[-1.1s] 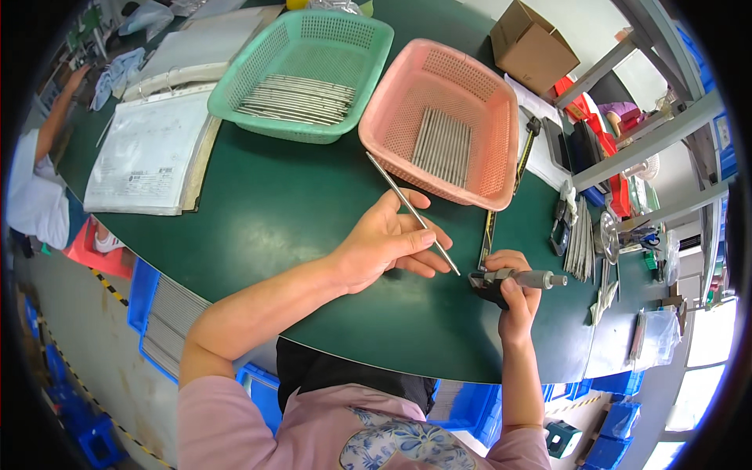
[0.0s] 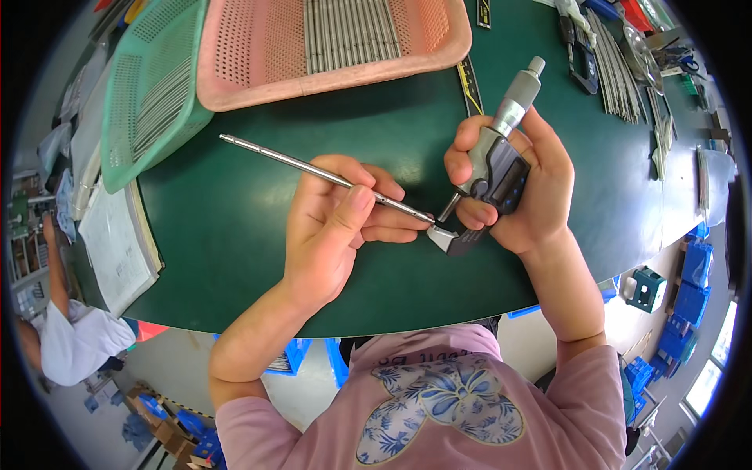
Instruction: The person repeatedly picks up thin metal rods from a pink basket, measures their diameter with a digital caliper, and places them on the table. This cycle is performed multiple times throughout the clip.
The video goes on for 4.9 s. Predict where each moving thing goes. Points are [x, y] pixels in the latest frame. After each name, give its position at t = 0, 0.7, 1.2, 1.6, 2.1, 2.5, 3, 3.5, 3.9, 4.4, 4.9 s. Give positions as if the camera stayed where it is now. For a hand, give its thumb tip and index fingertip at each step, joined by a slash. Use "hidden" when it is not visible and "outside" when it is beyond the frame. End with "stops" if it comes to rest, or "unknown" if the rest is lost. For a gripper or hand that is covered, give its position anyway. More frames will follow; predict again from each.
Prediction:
thin metal rod: [327, 176] [331, 181] [332, 184] [330, 183] [332, 193] [333, 196] [332, 199] [339, 202] [328, 200] stops
left hand: [356, 188]/[368, 173] [362, 194]/[371, 180] [364, 200]/[365, 177] [382, 206]/[364, 177] [384, 216]/[370, 175] [387, 213]/[375, 189] [386, 216]/[374, 189] [402, 236]/[396, 204] [406, 230]/[398, 210] stops
right hand: [530, 100]/[463, 139] [531, 94]/[454, 148] [535, 94]/[448, 151] [529, 95]/[445, 150] [518, 99]/[446, 149] [526, 96]/[445, 158] [514, 100]/[442, 152] [527, 93]/[447, 161] [521, 98]/[440, 151] [526, 97]/[445, 157] [526, 97]/[443, 158]

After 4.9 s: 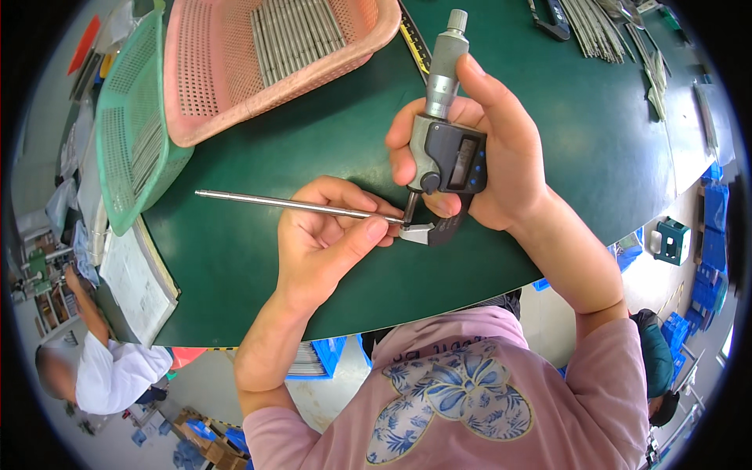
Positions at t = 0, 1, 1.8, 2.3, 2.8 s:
thin metal rod: [300, 204] [296, 206] [299, 205] [296, 211] [295, 220]
grey digital micrometer: [444, 143] [445, 146] [446, 145] [455, 154] [468, 156]
left hand: [378, 221]/[366, 203] [383, 222]/[369, 210] [379, 223]/[365, 207] [376, 229]/[362, 212] [376, 241]/[361, 220]
right hand: [470, 57]/[399, 143] [480, 58]/[398, 135] [485, 54]/[395, 142] [510, 58]/[395, 152] [529, 65]/[415, 144]

